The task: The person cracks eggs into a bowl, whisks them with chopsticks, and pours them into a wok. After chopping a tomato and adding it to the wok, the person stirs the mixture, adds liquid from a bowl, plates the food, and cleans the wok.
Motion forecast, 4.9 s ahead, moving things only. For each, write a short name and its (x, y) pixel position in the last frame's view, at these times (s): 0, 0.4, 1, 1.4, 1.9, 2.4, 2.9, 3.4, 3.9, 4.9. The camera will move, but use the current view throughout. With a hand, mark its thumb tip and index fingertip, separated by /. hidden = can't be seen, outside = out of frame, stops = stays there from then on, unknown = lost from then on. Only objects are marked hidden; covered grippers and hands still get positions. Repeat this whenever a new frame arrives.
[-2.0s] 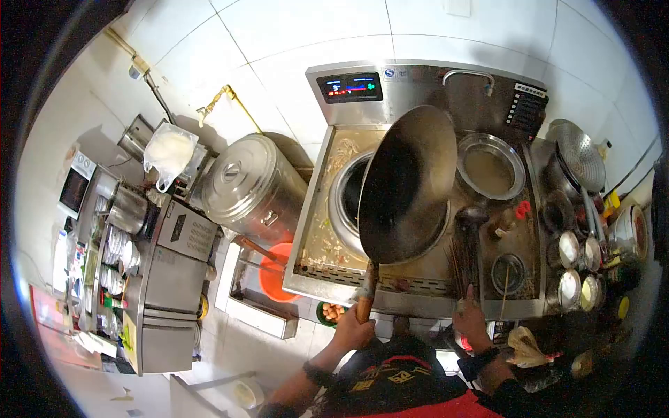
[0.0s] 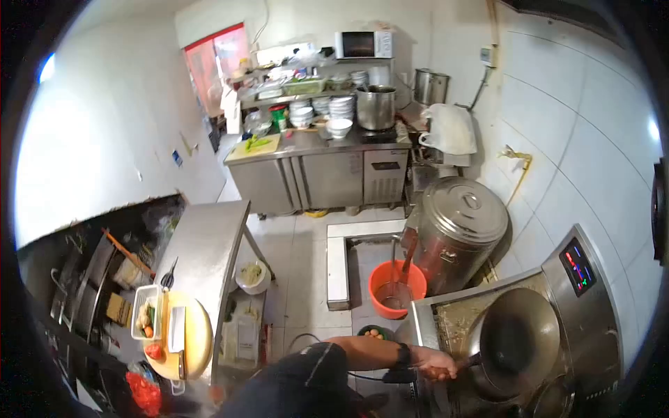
steel cleaver: (178, 336) (178, 336) (175, 326) (198, 303) (202, 289) (187, 311) (189, 321) (187, 316) (186, 318) (188, 327)
carrot: (148, 331) (148, 331) (148, 331) (147, 325) (146, 316) (183, 330) (177, 336) stops

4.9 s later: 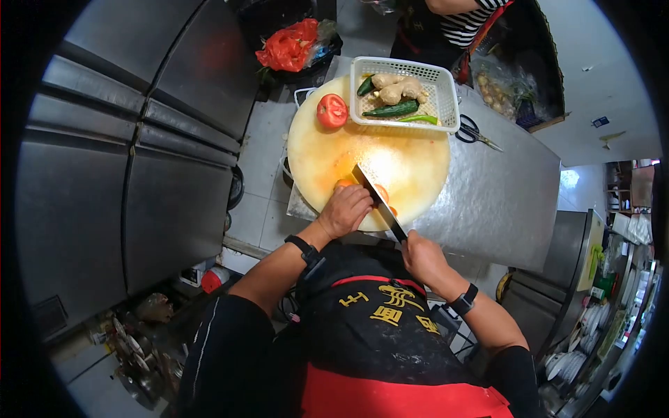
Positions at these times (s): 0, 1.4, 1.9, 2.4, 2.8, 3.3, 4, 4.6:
steel cleaver: (379, 203) (378, 197) (376, 197) (376, 197) (372, 194) (370, 192) (386, 188) (452, 201)
carrot: (352, 191) (350, 189) (347, 188) (346, 188) hidden hidden (341, 181) (376, 112)
left hand: (368, 209)/(373, 203) (363, 205)/(369, 198) (363, 206)/(367, 198) (362, 206)/(366, 198) (362, 204)/(365, 196) (362, 206)/(366, 197) (350, 196)/(356, 185) (394, 220)/(408, 216)
right hand: (406, 248)/(414, 249) (407, 239)/(415, 239) (404, 238)/(412, 238) (403, 240)/(411, 240) (396, 237)/(404, 237) (395, 234)/(404, 236) (408, 232)/(416, 234) (459, 241)/(463, 249)

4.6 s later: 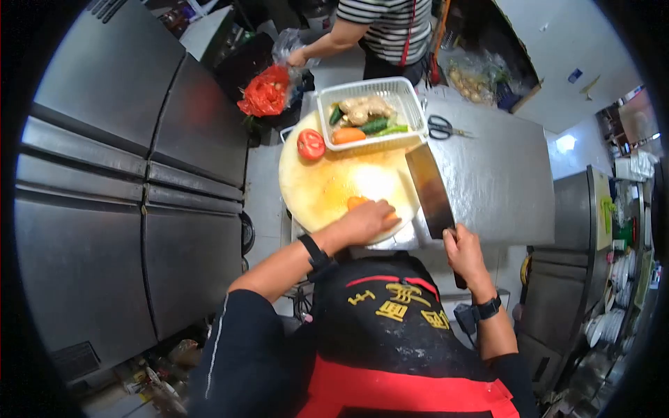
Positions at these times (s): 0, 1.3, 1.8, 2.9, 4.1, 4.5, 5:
steel cleaver: (432, 196) (414, 202) (391, 214) (384, 217) (377, 216) stops
left hand: (384, 227)/(397, 221) (357, 220)/(361, 207) (355, 218)/(360, 203) (363, 218)/(370, 213) (358, 221)/(359, 216) (356, 220)/(356, 216) (353, 221)/(354, 219)
right hand: (447, 231)/(454, 238) (434, 235)/(443, 239) (420, 247)/(429, 246) (421, 251)/(424, 251) (410, 254)/(415, 253) (403, 252)/(411, 252) (402, 252)/(410, 252)

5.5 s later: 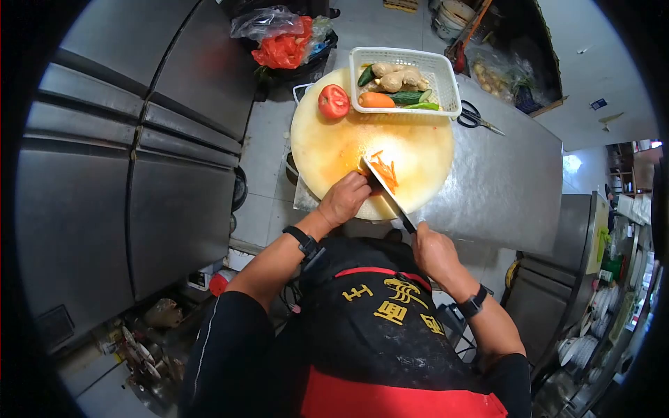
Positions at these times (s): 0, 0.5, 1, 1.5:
steel cleaver: (390, 194) (384, 196) (381, 199) (377, 198)
right hand: (415, 238)/(424, 239) (413, 238)/(422, 240) (406, 237)/(416, 239) (402, 237)/(410, 239)

